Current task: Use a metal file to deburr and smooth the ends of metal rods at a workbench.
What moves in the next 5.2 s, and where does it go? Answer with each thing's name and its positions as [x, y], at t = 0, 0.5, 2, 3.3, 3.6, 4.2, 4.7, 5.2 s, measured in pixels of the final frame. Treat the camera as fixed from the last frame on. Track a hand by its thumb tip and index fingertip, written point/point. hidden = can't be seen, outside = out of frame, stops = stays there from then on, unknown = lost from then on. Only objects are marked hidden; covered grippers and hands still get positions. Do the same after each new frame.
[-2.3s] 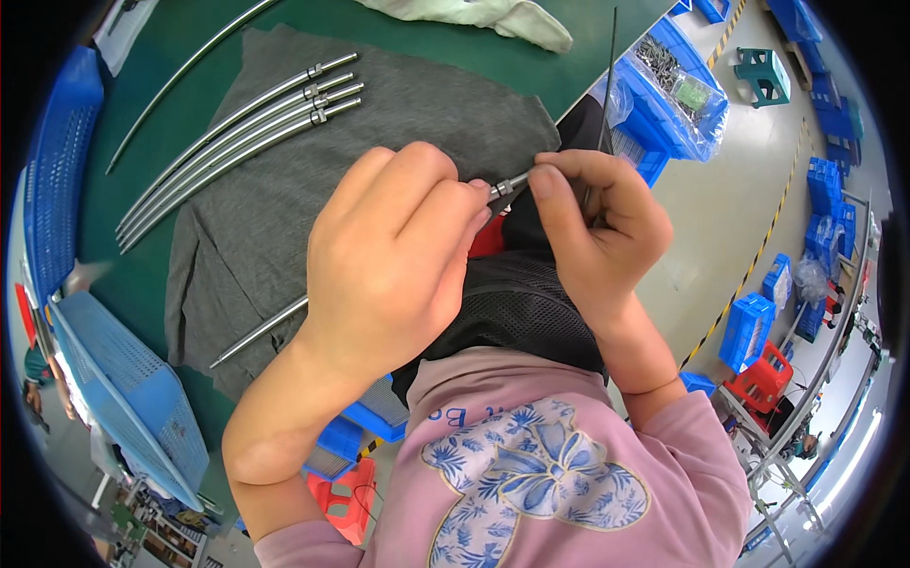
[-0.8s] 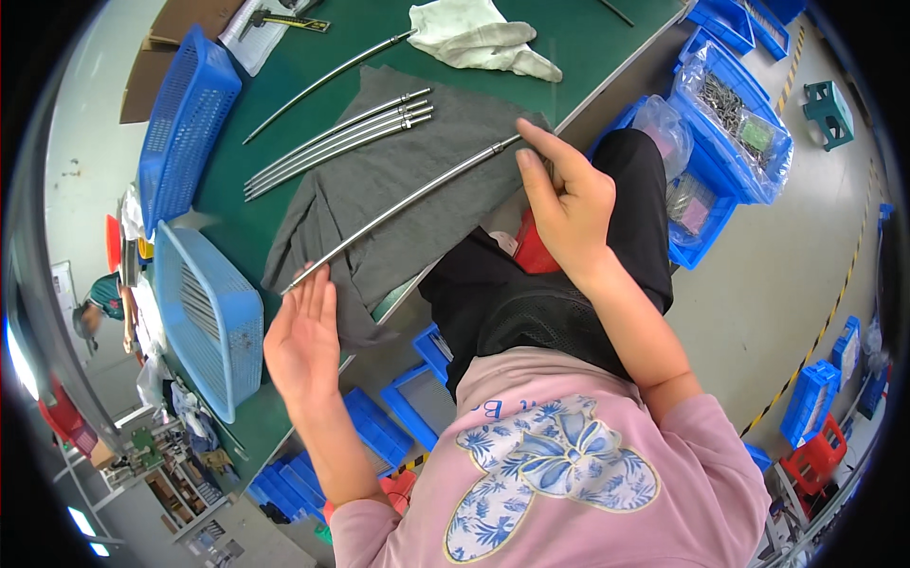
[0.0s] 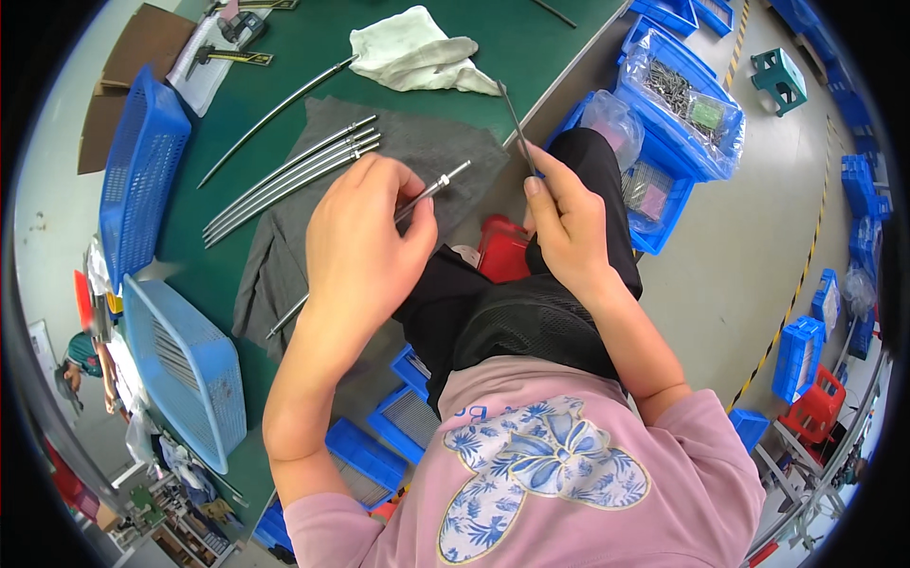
steel rod with hex collar: [370, 241] [381, 259] [386, 262] stops
thin flat metal file: [525, 146] [536, 178] [491, 201] [512, 235] [499, 213] [504, 224] [509, 229] [548, 256]
left hand: [421, 207]/[409, 199] [458, 218]/[452, 210] [461, 217]/[448, 219] [466, 223]/[453, 225] [463, 218]/[449, 221] [465, 223]/[452, 226] [463, 219]/[450, 221] [459, 223]/[451, 218]
right hand: [528, 187]/[522, 144] [539, 199]/[532, 221] [503, 241]/[506, 254] [509, 242]/[509, 259] [508, 235]/[503, 259] [511, 242]/[508, 269] [514, 264]/[512, 278] [563, 286]/[556, 234]

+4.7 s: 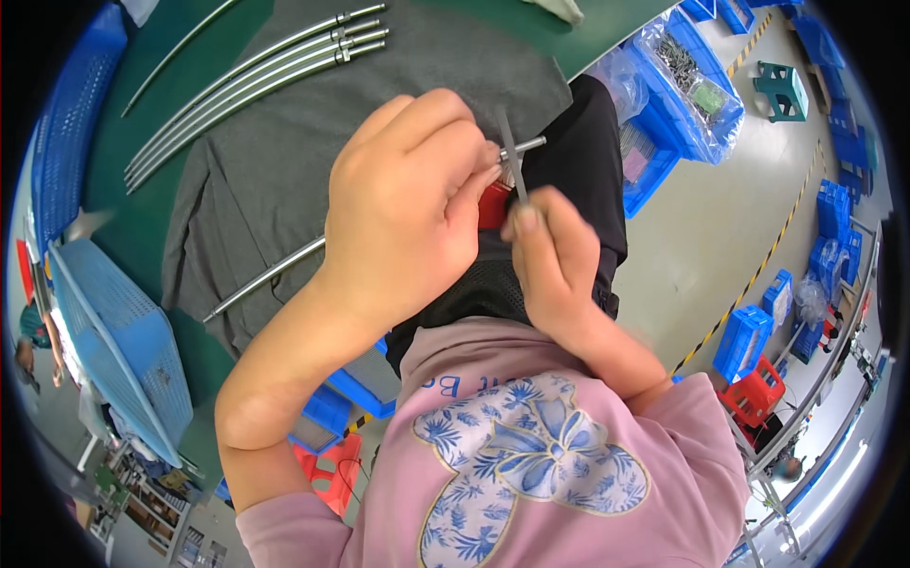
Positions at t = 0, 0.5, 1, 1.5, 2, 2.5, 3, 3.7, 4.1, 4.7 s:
thin flat metal file: [518, 179] [570, 223] [542, 194] [544, 187] [529, 180] [532, 182] [528, 177] [531, 185] [513, 142] [529, 190]
left hand: [477, 162]/[468, 165] [473, 167]/[471, 162] [478, 161]/[481, 152] [470, 163]/[479, 152] [465, 161]/[481, 145] [475, 160]/[485, 148] [472, 159]/[478, 153] unknown
right hand: [518, 221]/[513, 236] [580, 260]/[586, 200] [554, 263]/[544, 196] [559, 261]/[548, 188] [551, 261]/[536, 186] [556, 271]/[536, 191] [548, 264]/[525, 181] [549, 245]/[528, 178] [552, 237]/[520, 168] [555, 248]/[526, 186]

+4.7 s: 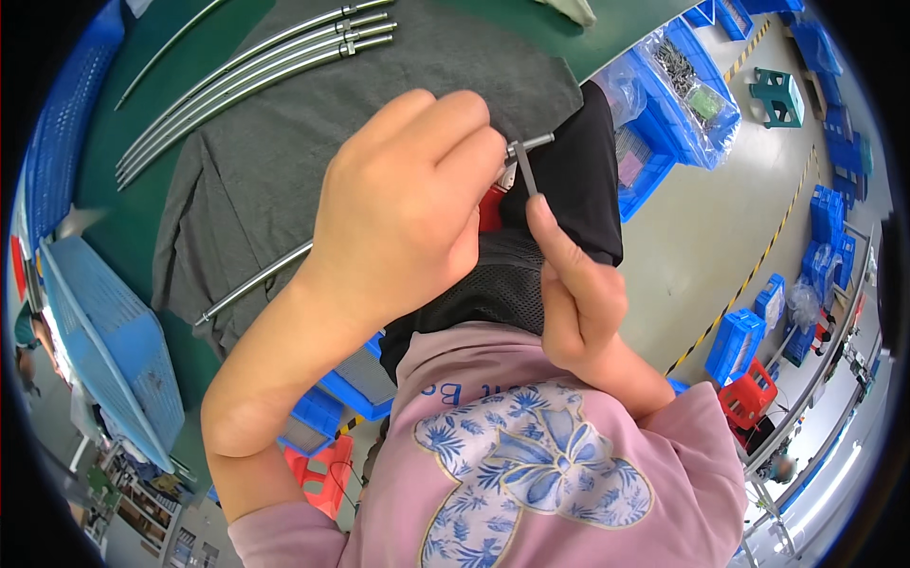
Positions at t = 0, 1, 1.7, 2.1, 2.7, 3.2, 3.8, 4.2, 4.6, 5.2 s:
thin flat metal file: [533, 193] [525, 172] [526, 178] [520, 157] [514, 144] [512, 142] [544, 217] [584, 114] [603, 95] [577, 81]
right hand: [558, 253]/[531, 189] [537, 231]/[521, 162] [537, 229]/[525, 167] [536, 225]/[522, 160] [530, 227]/[513, 164] [528, 226]/[517, 157] [545, 283]/[542, 218] [549, 190]/[589, 110] [552, 117]/[610, 55] [525, 155]/[574, 87]

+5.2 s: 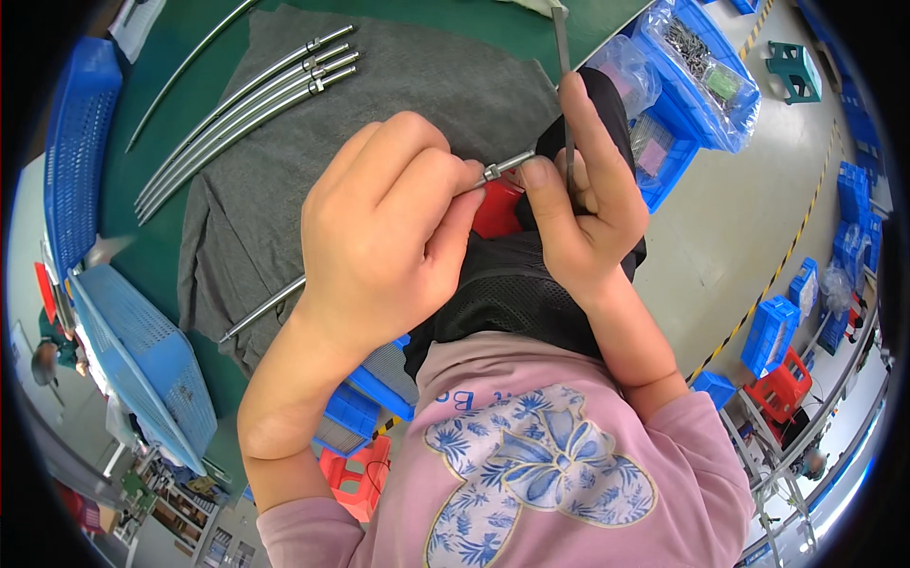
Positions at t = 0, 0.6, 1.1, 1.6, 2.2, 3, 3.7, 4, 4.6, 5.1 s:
thin flat metal file: [566, 80] [562, 81] [561, 81] [561, 133] [523, 202] [504, 143] [526, 194] [519, 172] [499, 133] [498, 136]
right hand: [523, 161]/[562, 87] [524, 169]/[556, 95] [535, 171]/[558, 95] [559, 215]/[563, 141] [540, 265]/[516, 208] [530, 229]/[496, 160] [540, 241]/[516, 190] [539, 236]/[510, 179] [534, 218]/[498, 146] [524, 230]/[502, 170]

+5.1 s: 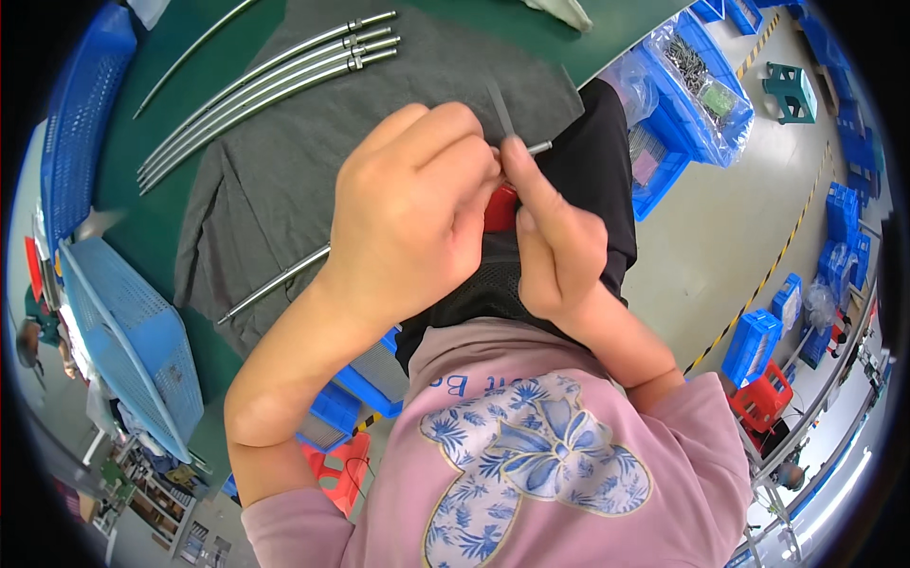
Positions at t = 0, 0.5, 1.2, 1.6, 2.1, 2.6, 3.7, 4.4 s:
thin flat metal file: [509, 132] [508, 131] [520, 176] [536, 258] [538, 209] [543, 206] [539, 54] [530, 70]
right hand: [526, 223]/[513, 162] [530, 230]/[514, 169] [528, 231]/[515, 172] [550, 293]/[534, 252] [552, 270]/[537, 213] [547, 264]/[541, 204] [534, 137]/[536, 70] [538, 161]/[525, 94]

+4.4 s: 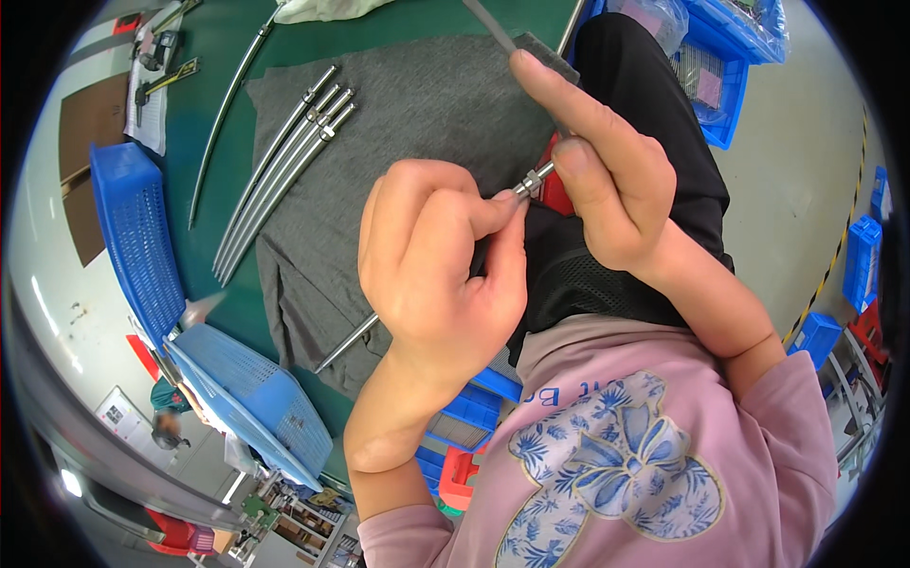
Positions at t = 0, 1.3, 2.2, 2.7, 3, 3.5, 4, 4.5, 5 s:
steel rod with hex collar: [435, 264] [428, 246] [427, 249] [432, 257] stops
thin flat metal file: [512, 48] [599, 163] [561, 175] [559, 156] [543, 129] [543, 131] [537, 134] [535, 134] [529, 130]
left hand: [509, 207]/[493, 218] [500, 191]/[491, 176] [500, 176]/[495, 167] [502, 189]/[502, 177] [505, 169]/[501, 167] [505, 183]/[499, 176] [502, 176]/[491, 175] [508, 176]/[492, 189] [497, 166]/[483, 181]
right hand: [569, 145]/[522, 76] [621, 242]/[596, 170] [610, 276]/[557, 192] [631, 262]/[559, 175] [610, 244]/[542, 163] [599, 228]/[534, 153] [606, 229]/[534, 156] [631, 235]/[545, 165] [626, 225]/[535, 148]

